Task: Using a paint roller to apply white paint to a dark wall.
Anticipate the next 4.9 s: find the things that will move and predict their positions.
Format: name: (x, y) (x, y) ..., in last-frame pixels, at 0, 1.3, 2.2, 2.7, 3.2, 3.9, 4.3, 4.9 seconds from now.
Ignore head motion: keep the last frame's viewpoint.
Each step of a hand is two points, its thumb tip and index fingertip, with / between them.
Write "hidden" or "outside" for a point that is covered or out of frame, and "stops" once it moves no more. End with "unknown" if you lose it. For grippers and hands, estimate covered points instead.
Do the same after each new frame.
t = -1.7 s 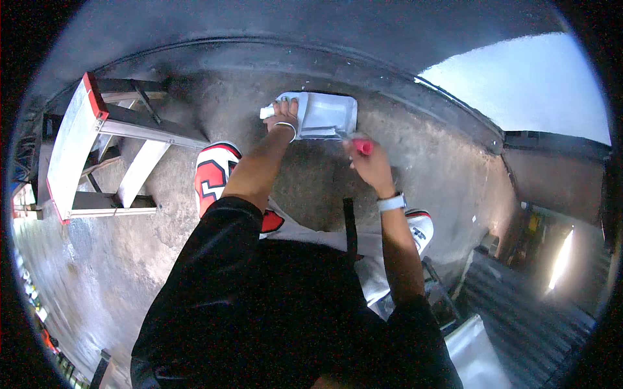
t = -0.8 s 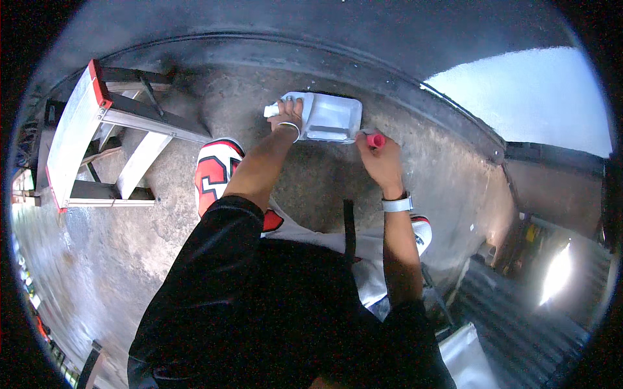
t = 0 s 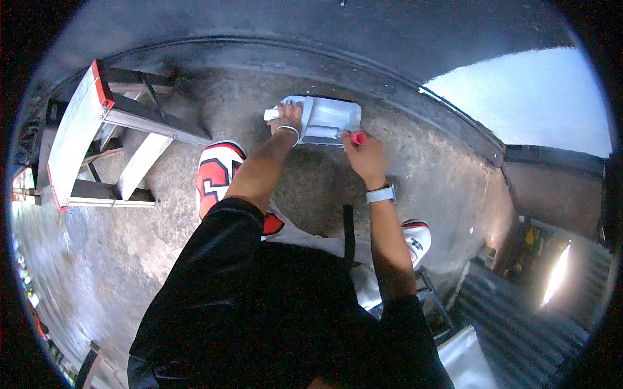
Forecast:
small paint roller with pink handle: (345, 133) (358, 127) (339, 142) (343, 153) (353, 133) (575, 92) hidden hidden
right hand: (343, 133)/(352, 143) (354, 128)/(360, 140) (335, 151)/(343, 159) (340, 166)/(339, 172) (346, 177)/(355, 161) (556, 120)/(549, 108) unknown

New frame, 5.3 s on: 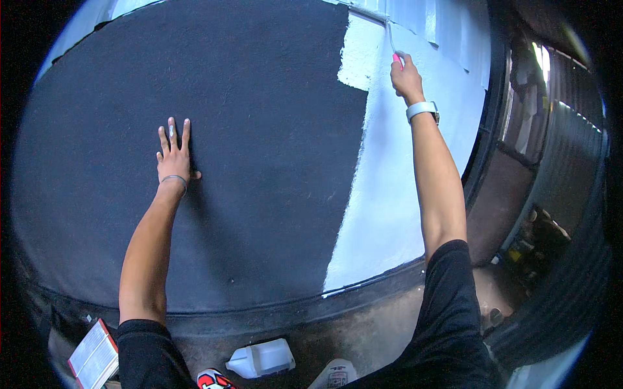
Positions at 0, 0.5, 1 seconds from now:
small paint roller with pink handle: (391, 41) (390, 59) (379, 152)
right hand: (397, 63)/(399, 57) (391, 88)/(392, 79) (377, 188)/(383, 175)

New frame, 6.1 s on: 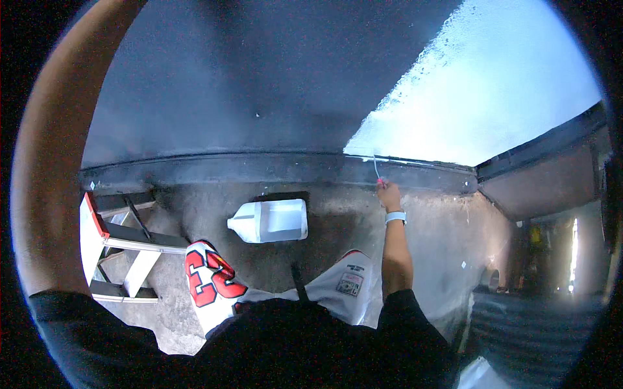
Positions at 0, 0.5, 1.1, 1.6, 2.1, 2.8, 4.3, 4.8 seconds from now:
small paint roller with pink handle: (376, 167) (410, 143) (399, 148) (454, 96) (407, 138) (453, 80) hidden hidden
right hand: (377, 180)/(381, 184) (412, 170)/(417, 160) (401, 174)/(407, 165) (447, 137)/(452, 128) (400, 169)/(408, 156) (442, 120)/(452, 108) unknown

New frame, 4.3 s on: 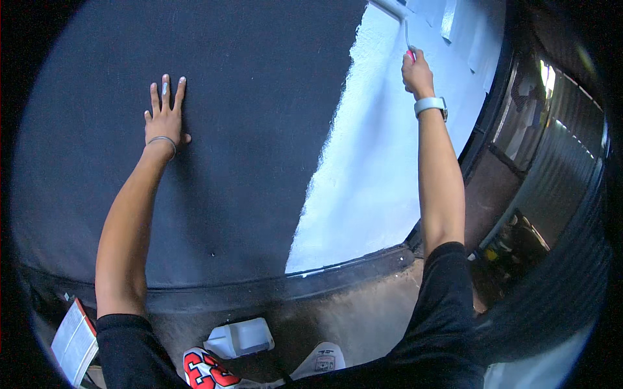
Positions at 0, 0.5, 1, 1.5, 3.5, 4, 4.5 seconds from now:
small paint roller with pink handle: (406, 34) (399, 88) (388, 122) (353, 186) (318, 275) (316, 275) (329, 242)
left hand: (182, 137)/(185, 77) (179, 134)/(184, 77) (182, 132)/(187, 77) (176, 123)/(181, 74) unknown
right hand: (407, 56)/(411, 51) (396, 116)/(401, 107) (382, 153)/(390, 142) (349, 219)/(356, 206) (322, 292)/(325, 287) (321, 288)/(323, 286) (335, 265)/(337, 256)

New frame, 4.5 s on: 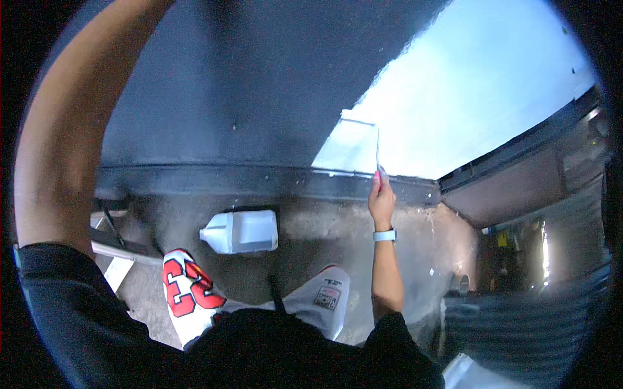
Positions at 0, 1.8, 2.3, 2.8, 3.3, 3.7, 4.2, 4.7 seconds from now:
small paint roller with pink handle: (377, 149) hidden hidden hidden (458, 29) hidden hidden hidden

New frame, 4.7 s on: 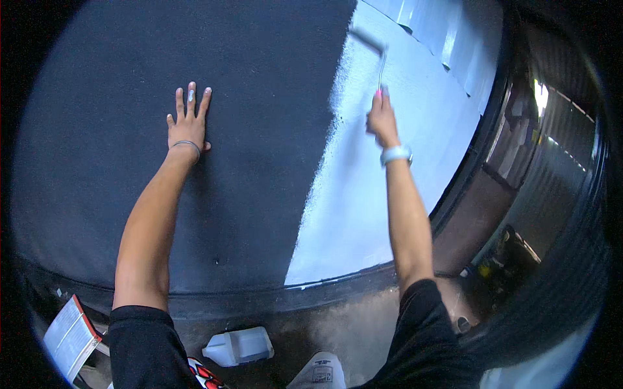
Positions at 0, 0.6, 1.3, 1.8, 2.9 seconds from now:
small paint roller with pink handle: (381, 71) (368, 65) (331, 182) (347, 134) (345, 144)
right hand: (373, 93)/(377, 87) (366, 94)/(372, 88) (326, 213)/(334, 200) (341, 164)/(351, 153) (336, 176)/(347, 163)

